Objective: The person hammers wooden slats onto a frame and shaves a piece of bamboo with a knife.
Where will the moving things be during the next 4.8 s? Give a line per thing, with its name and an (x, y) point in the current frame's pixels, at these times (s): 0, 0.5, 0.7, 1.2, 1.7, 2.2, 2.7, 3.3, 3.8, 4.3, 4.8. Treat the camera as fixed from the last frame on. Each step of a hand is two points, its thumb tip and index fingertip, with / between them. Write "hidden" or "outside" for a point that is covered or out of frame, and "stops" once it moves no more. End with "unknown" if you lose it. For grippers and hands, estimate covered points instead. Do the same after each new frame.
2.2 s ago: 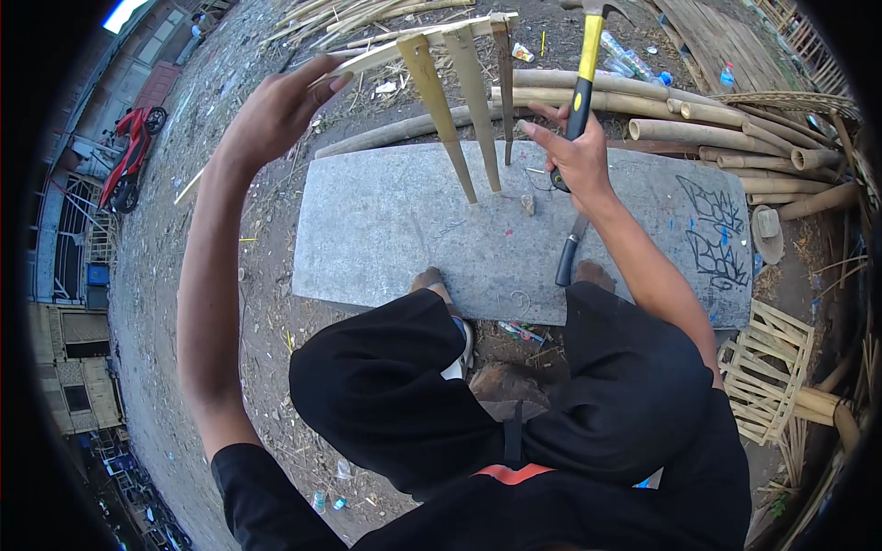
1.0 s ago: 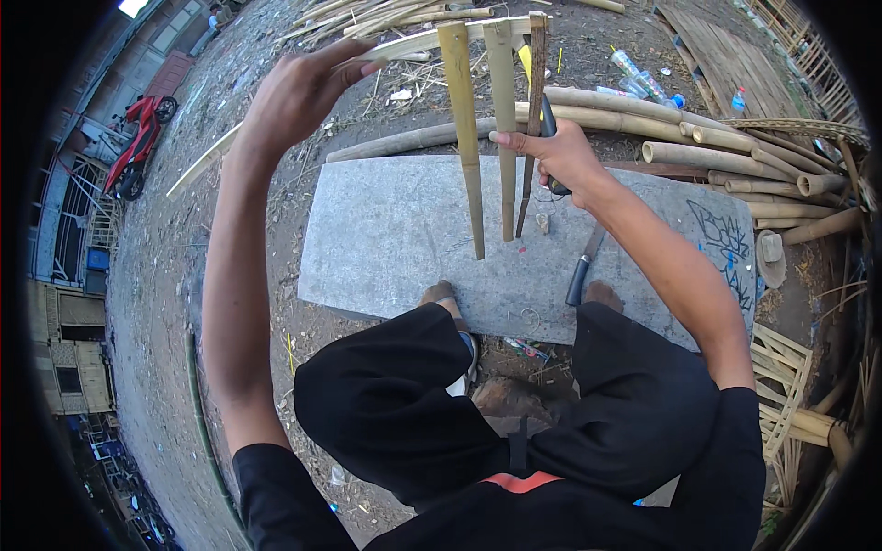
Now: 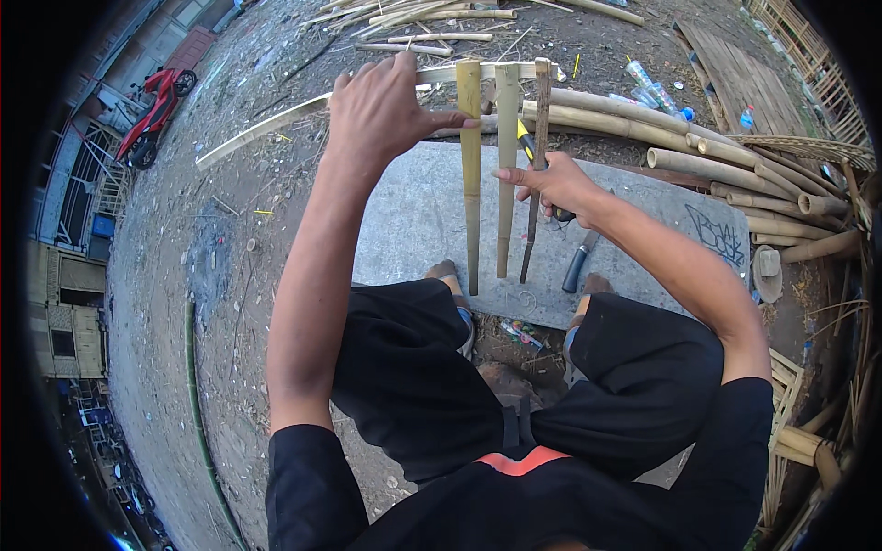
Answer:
bamboo slat frame: (506, 145) (513, 154) (514, 157) (510, 169) (509, 176) (514, 184) (509, 189) (501, 185) stops
yellow and black claw hammer: (529, 145) (535, 145) (534, 143) (528, 146) (522, 145) (520, 152) (516, 154) stops
left hand: (468, 129)/(405, 87) (480, 131)/(410, 106) (480, 131)/(413, 108) (476, 140)/(414, 115) (474, 143)/(410, 129) (478, 145)/(411, 134) (471, 148)/(408, 132) stops
right hand: (498, 173)/(519, 181) (505, 174)/(522, 185) (506, 174)/(523, 186) (504, 183)/(524, 199) (508, 172)/(527, 199) (520, 156)/(532, 195) (521, 156)/(525, 200) (517, 163)/(526, 203) stops

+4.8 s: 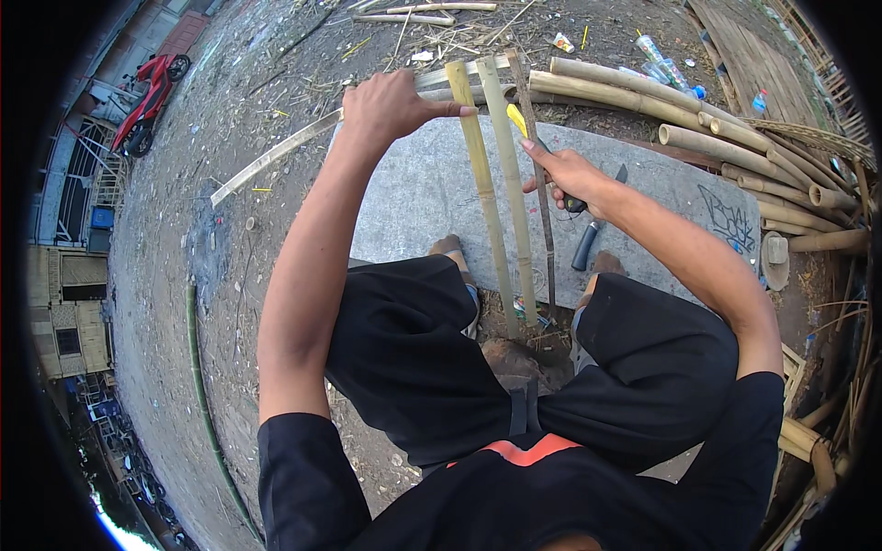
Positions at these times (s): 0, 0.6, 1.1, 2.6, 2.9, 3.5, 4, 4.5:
bamboo slat frame: (507, 160) (509, 161) (474, 146) (475, 138) (475, 126) (477, 117) (475, 125) (484, 126)
yellow and black claw hammer: (521, 125) (524, 127) (592, 93) (678, 243) (673, 246) (673, 216) stops
left hand: (470, 121)/(402, 109) (471, 123)/(404, 112) (405, 103)/(357, 127) (396, 100)/(370, 120) (396, 85)/(366, 111) (401, 74)/(373, 92) (432, 86)/(416, 77) (431, 72)/(426, 64)
right hand: (524, 142)/(532, 184) (525, 144)/(533, 184) (571, 107)/(573, 133) (664, 274)/(675, 276) (662, 277)/(672, 278) (608, 186)/(616, 175) (554, 158)/(557, 159) (565, 162)/(570, 162)

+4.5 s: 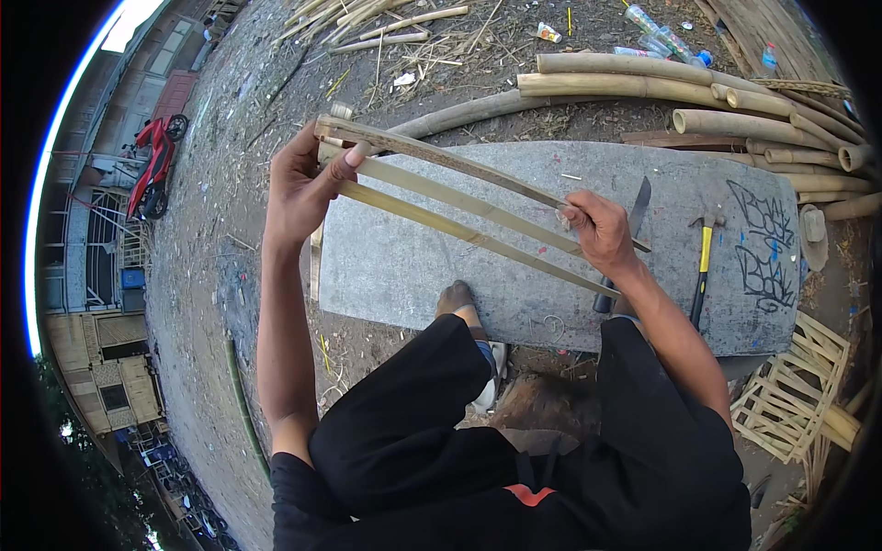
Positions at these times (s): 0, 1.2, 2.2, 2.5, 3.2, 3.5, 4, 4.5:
bamboo slat frame: (448, 196) (470, 184) (464, 170) (464, 171) (474, 171) (470, 160) (424, 97) (516, 155)
left hand: (360, 153)/(357, 137) (397, 140)/(383, 144) (397, 129)/(380, 136) (396, 128)/(377, 137) (415, 156)/(409, 135) (387, 167)/(383, 132) (407, 171)/(422, 153) (476, 240)/(505, 216)
right hand: (562, 210)/(569, 206) (574, 226)/(580, 224) (593, 243)/(602, 243) (597, 254)/(607, 249) (608, 230)/(615, 226) (622, 209)/(632, 188) (640, 223)/(645, 210) (533, 267)/(542, 215)

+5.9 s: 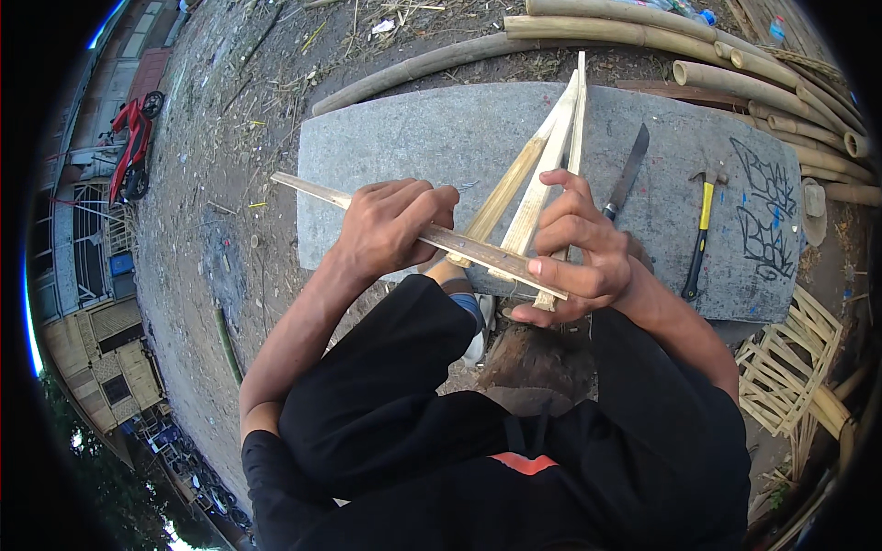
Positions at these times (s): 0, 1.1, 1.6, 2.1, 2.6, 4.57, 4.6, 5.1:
bamboo slat frame: (535, 193) (536, 163) (528, 164) (535, 172) (534, 175) (434, 83) (436, 82) (435, 100)
left hand: (443, 220)/(448, 204) (442, 231)/(453, 204) (446, 218)/(423, 220) (457, 206)/(424, 215) (456, 194)/(428, 203) (271, 76)/(293, 75) (273, 80)/(296, 77) (315, 131)/(330, 126)
right hand: (516, 309)/(531, 274) (548, 224)/(551, 194) (521, 220)/(545, 203) (526, 188)/(526, 153) (533, 181)/(511, 150) (532, 231)/(535, 176) (533, 228)/(539, 171) (567, 175)/(573, 147)

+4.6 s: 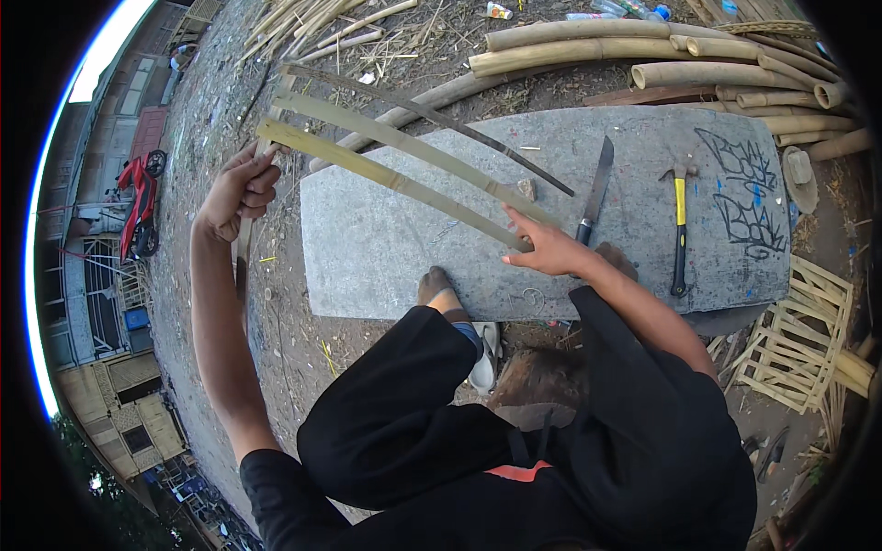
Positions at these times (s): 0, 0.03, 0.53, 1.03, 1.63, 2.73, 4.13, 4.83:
bamboo slat frame: (400, 141) (402, 139) (410, 151) (430, 174) (435, 158) (445, 114) (550, 138) (591, 142)
large knife with dark handle: (595, 200) (595, 200) (595, 200) (595, 200) (595, 200) (612, 182) (620, 178) (637, 190)
left hand: (264, 151)/(282, 148) (266, 154)/(284, 149) (309, 192)/(321, 186) (356, 227)/(350, 224) (356, 205)/(349, 201) (352, 160)/(337, 146) (495, 211)/(474, 195) (529, 207)/(511, 189)
right hand: (511, 258)/(507, 207) (512, 255)/(511, 202) (538, 201)/(541, 174) (573, 246)/(574, 232) (583, 255)/(583, 245) (607, 227)/(609, 208) (606, 204)/(612, 181) (630, 211)/(648, 185)

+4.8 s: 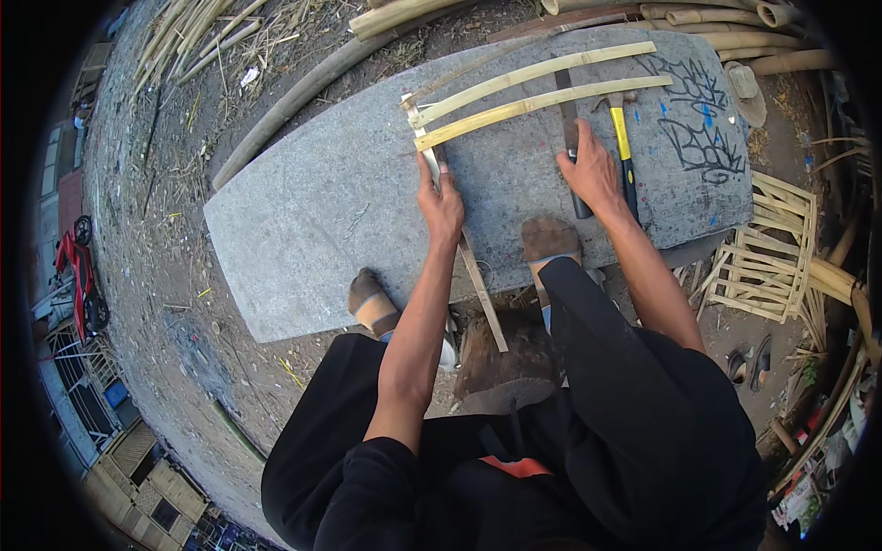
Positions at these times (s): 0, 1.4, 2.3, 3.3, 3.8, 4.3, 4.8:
large knife with dark handle: (571, 131) (587, 190) stops
left hand: (443, 170)/(419, 155) (448, 173)/(430, 166) (450, 174)/(430, 167) (453, 175)/(433, 166) (442, 175)/(426, 168) (432, 190)/(423, 184) (394, 223)/(387, 218)
right hand: (564, 150)/(581, 119) (518, 66)/(509, 51) (444, 119)/(431, 91) (444, 120)/(432, 91) (560, 159)/(560, 136) (666, 299)/(678, 294) (621, 311)/(634, 308)

